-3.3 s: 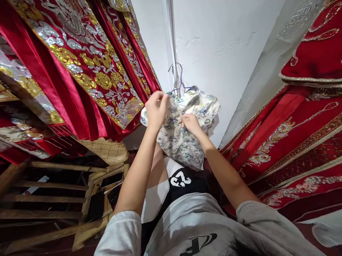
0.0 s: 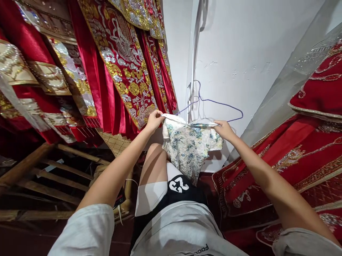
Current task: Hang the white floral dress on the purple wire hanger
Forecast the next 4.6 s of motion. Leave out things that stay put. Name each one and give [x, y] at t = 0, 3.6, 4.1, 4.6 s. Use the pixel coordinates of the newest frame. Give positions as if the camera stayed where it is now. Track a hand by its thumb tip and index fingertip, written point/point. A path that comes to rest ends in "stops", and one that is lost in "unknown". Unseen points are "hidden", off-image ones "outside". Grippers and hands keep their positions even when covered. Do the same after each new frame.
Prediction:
white floral dress: [190, 146] [183, 141] [181, 134] [188, 130]
purple wire hanger: [203, 109] hidden [187, 103] [187, 103]
right hand: [213, 126]/[213, 130] [185, 161]/[187, 162] [188, 144]/[191, 153] [190, 138]/[188, 140]

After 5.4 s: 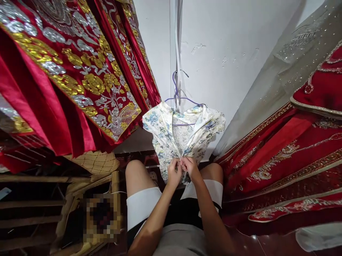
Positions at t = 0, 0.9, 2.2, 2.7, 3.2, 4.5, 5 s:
white floral dress: [182, 138] [182, 138] [189, 151] [191, 178] [174, 158] [181, 144] [191, 140]
left hand: [181, 163]/[182, 165] [176, 134]/[179, 131] [179, 150]/[177, 159] [187, 154]/[191, 164] [153, 155]/[143, 161] [161, 114]/[153, 120] [149, 107]/[152, 104]
right hand: [180, 157]/[181, 165] [187, 114]/[188, 124] [181, 149]/[178, 155] [201, 149]/[190, 161] [190, 126]/[190, 124] [207, 114]/[209, 104] [218, 109]/[209, 114]

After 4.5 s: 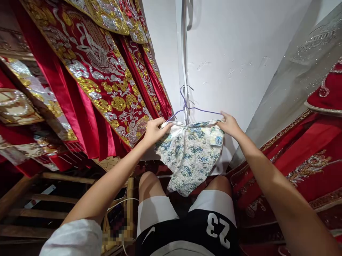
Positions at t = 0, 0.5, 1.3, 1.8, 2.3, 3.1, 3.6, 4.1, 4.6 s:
white floral dress: [190, 153] [198, 150] [191, 140] [151, 186] [179, 152] [177, 148] [185, 150] [191, 147] [188, 144]
purple wire hanger: [190, 114] [184, 113] [168, 104] [144, 148] [189, 119] [186, 119] stops
left hand: [171, 125]/[164, 130] [160, 119]/[162, 116] [162, 114]/[158, 120] [158, 116]/[167, 132] [166, 144]/[177, 147] [183, 173]/[179, 162] [183, 170]/[176, 161] [189, 172]/[186, 165] [199, 173]/[197, 171]
right hand: [216, 124]/[219, 113] [225, 118]/[217, 123] [219, 109]/[205, 102] [181, 155]/[179, 127] [212, 137]/[219, 123] [189, 165]/[188, 171] [197, 165]/[201, 175] [188, 169]/[188, 177] [198, 115]/[197, 120]

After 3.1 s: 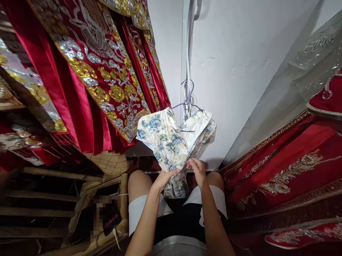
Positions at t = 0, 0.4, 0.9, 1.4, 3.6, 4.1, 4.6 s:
white floral dress: [175, 144] [184, 146] [190, 143] [187, 140] [190, 152] [192, 173] [185, 160]
left hand: [181, 169]/[177, 157] [181, 166]/[174, 157] [187, 167]/[185, 160] [196, 168]/[195, 167] [159, 146]/[163, 150] [196, 161]/[200, 155] [177, 158]/[172, 163]
right hand: [187, 161]/[185, 167] [196, 160]/[199, 170] [187, 165]/[187, 172] [200, 110]/[199, 116] [182, 165]/[186, 173] unknown

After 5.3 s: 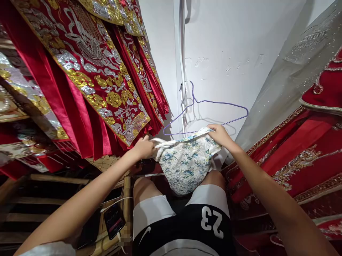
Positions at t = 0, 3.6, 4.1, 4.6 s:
white floral dress: [186, 160] [182, 147] [172, 144] [174, 142]
purple wire hanger: [200, 112] hidden [179, 114] [179, 114]
right hand: [209, 133]/[206, 135] [204, 168]/[195, 170] [182, 159]/[185, 167] [184, 164]/[187, 173]

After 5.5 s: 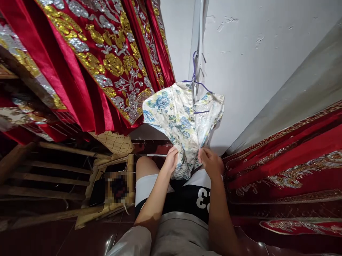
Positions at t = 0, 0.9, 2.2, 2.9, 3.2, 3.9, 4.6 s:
white floral dress: [184, 127] [192, 120] [202, 128] [196, 164] [196, 161] [189, 142] [187, 137]
left hand: [181, 148]/[181, 145] [194, 155]/[196, 158] unknown
right hand: [198, 150]/[200, 161] [204, 93]/[198, 101] [200, 144]/[199, 152] [210, 139]/[196, 145] [197, 147]/[198, 146] [194, 113]/[189, 111] [209, 111]/[209, 116]

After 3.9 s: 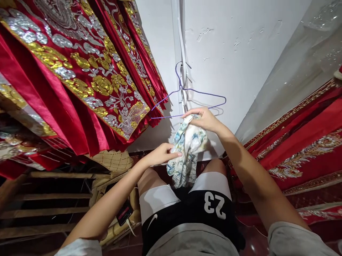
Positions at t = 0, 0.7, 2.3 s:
white floral dress: [187, 148] [184, 143] [192, 136]
left hand: [180, 154]/[175, 158] [157, 132]/[156, 129] [155, 99]/[160, 94]
right hand: [188, 119]/[183, 117] [202, 114]/[203, 118] unknown

